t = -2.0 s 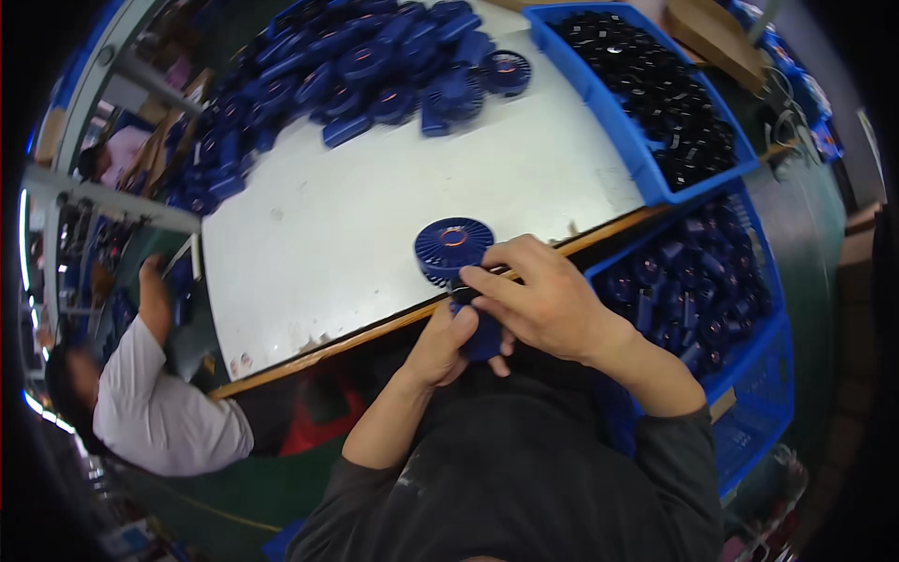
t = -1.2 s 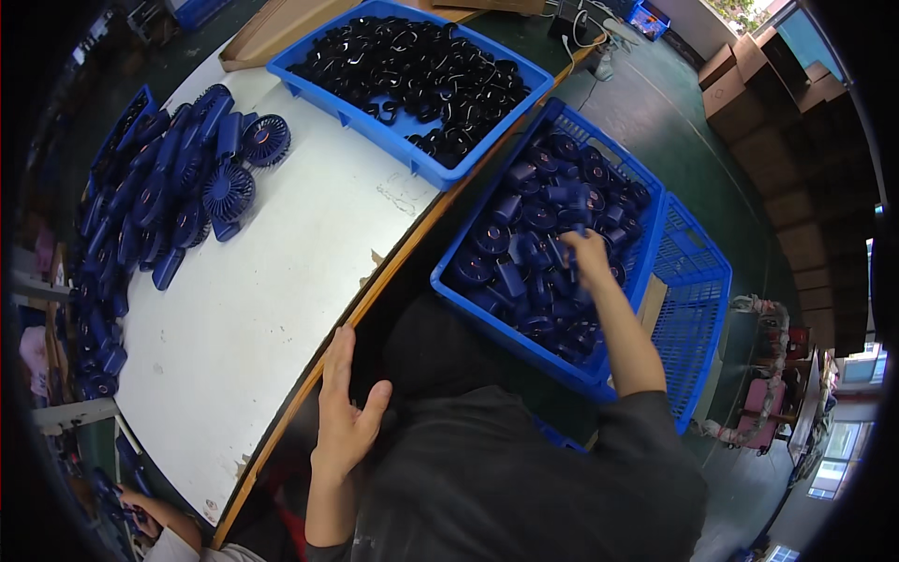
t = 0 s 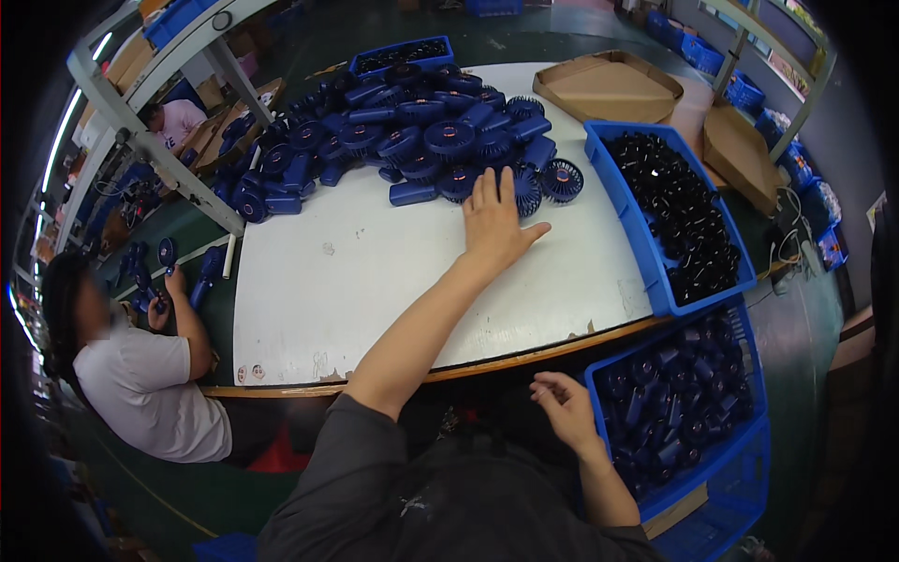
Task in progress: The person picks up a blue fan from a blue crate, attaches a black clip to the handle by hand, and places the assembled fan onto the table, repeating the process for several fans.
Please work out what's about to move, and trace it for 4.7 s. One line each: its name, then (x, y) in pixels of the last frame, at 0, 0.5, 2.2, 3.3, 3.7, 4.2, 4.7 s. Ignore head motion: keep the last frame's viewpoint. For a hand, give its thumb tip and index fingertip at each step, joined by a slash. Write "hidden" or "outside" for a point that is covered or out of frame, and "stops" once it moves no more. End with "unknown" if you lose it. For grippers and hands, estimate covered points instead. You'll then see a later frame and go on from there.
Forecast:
blue handheld fan: (523, 187) (529, 319) (730, 367) hidden hidden hidden hidden
blue handheld fan: (496, 200) (496, 200) (496, 200) (542, 287) (506, 321) (474, 312) (454, 301)
left hand: (542, 226)/(502, 169) (519, 347)/(511, 289) (480, 327)/(481, 310) (527, 327)/(520, 311) (487, 326)/(539, 322) (511, 367)/(517, 345) (506, 346)/(505, 323)
right hand: (538, 389)/(536, 378) (576, 333)/(599, 282) (728, 363)/(719, 364) (529, 358)/(534, 332) (504, 386)/(518, 360) (677, 237)/(679, 233) (519, 353)/(522, 338)

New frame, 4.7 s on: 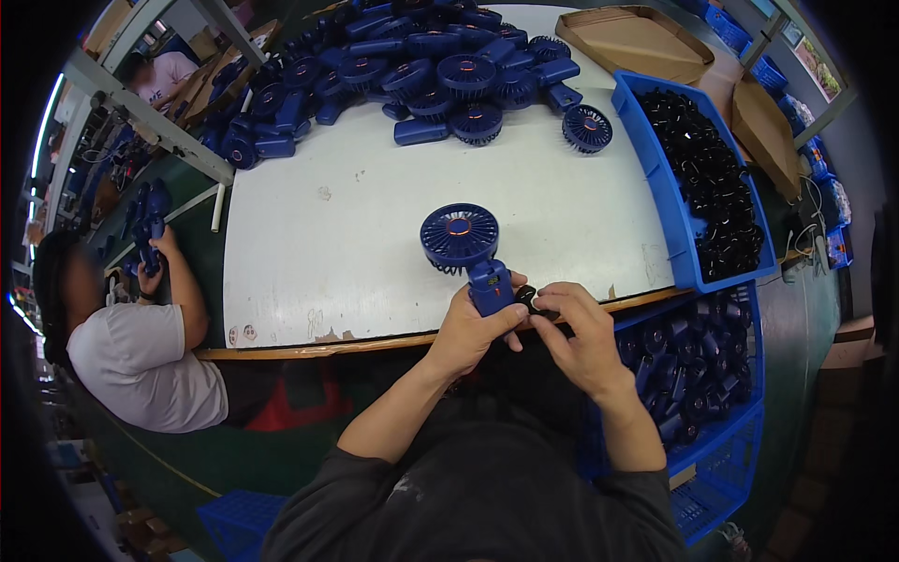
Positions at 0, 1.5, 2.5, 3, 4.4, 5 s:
blue handheld fan: (471, 254) (520, 307) (700, 368) hidden hidden hidden
blue handheld fan: (466, 73) (466, 73) (466, 73) (460, 74) (559, 330) (518, 280)
black clip: (527, 296) (520, 320) hidden hidden hidden hidden
left hand: (526, 308)/(525, 281) (522, 339)/(544, 343) (492, 121)/(434, 75) (482, 82)/(444, 46) (539, 338)/(578, 302) (531, 300)/(552, 268)
right hand: (540, 316)/(544, 300) (541, 329)/(535, 304) (675, 381)/(668, 380) (716, 366)/(699, 374) (588, 383)/(585, 345) (694, 198)/(696, 174)

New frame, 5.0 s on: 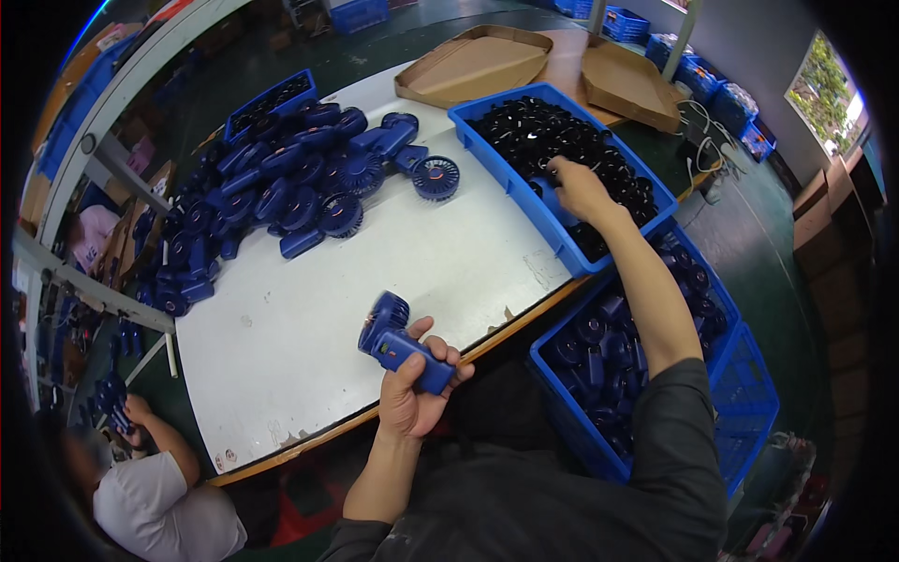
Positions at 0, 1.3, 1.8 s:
blue handheld fan: (399, 344) (418, 359) (578, 352)
left hand: (411, 358)/(429, 321) (416, 352)/(457, 346) (396, 291)/(355, 255)
right hand: (562, 187)/(554, 165) (443, 394)/(429, 352) (556, 383)/(550, 366)

